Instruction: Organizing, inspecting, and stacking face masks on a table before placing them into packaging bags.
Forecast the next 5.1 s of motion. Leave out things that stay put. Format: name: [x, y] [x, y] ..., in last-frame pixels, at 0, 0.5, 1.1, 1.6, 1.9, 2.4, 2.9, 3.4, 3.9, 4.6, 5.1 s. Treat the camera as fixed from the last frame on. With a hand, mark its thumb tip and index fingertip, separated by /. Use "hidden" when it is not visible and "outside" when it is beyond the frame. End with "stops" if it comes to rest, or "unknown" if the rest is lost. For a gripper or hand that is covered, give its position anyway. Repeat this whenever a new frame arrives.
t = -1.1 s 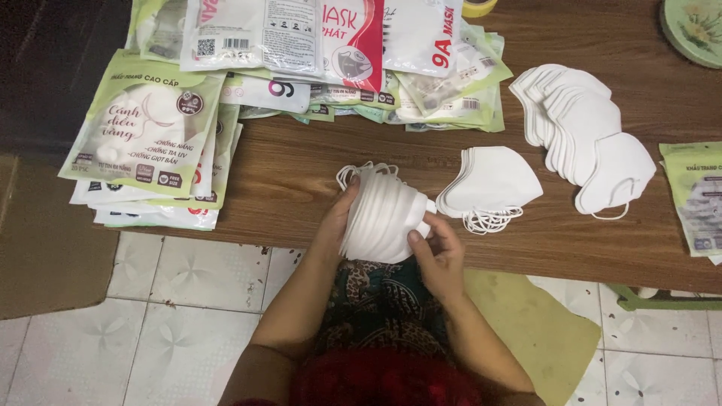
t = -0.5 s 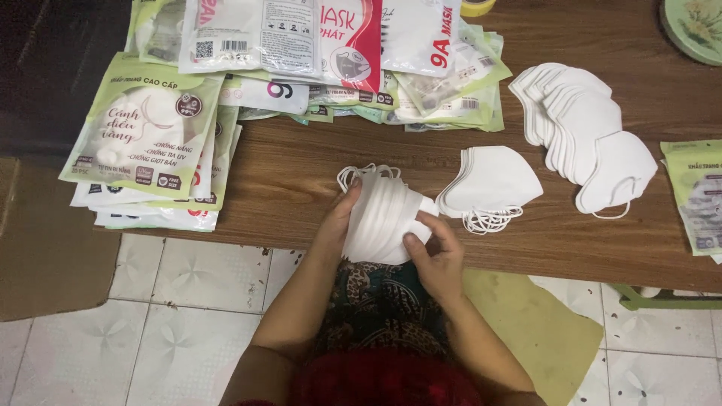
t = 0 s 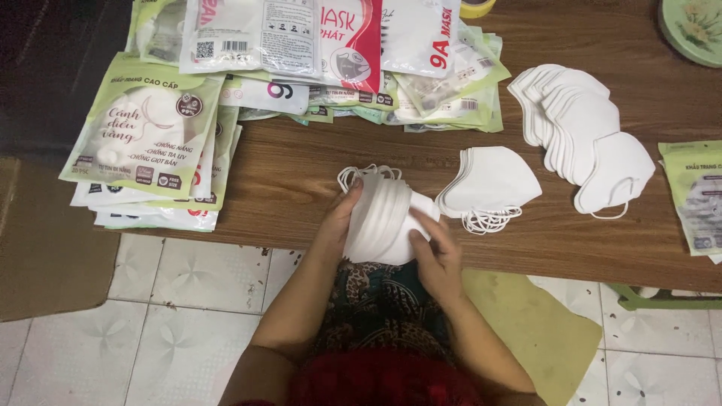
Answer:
stack of white face masks: [386, 221] [387, 223] [390, 222] [391, 224] [390, 223] [391, 224] [395, 226] [397, 226] [398, 226] [404, 225] [438, 191]
left hand: [351, 183]/[365, 185] [358, 183]/[368, 187] [361, 184]/[372, 188] [363, 185]/[372, 191] [363, 184]/[373, 191] [364, 186]/[374, 192] [366, 189]/[375, 191] [369, 188]/[375, 188] [371, 189]/[376, 187] [376, 186]/[381, 184] [427, 172]/[407, 156]
right hand: [411, 233]/[410, 212] [403, 237]/[409, 217] [404, 235]/[413, 212] [406, 236]/[412, 212] [410, 236]/[418, 210] [402, 243]/[418, 208] [421, 231]/[419, 208] [417, 230]/[436, 201] [411, 235]/[423, 207] [418, 234]/[427, 205] [478, 209]/[531, 154]

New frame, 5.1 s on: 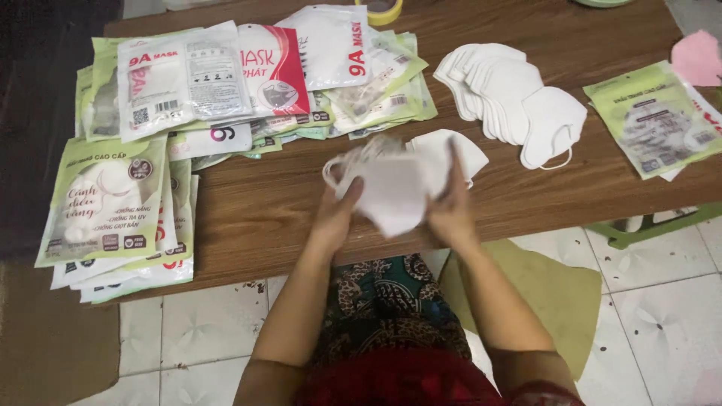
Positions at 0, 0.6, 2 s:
stack of white face masks: [384, 192] [369, 206] [348, 210]
single white face mask: hidden [425, 165] [444, 148]
left hand: [368, 177]/[353, 168] [386, 221]/[372, 193] [354, 224]/[352, 221]
right hand: [421, 199]/[450, 138] [409, 212]/[455, 158] [531, 223]/[525, 215]

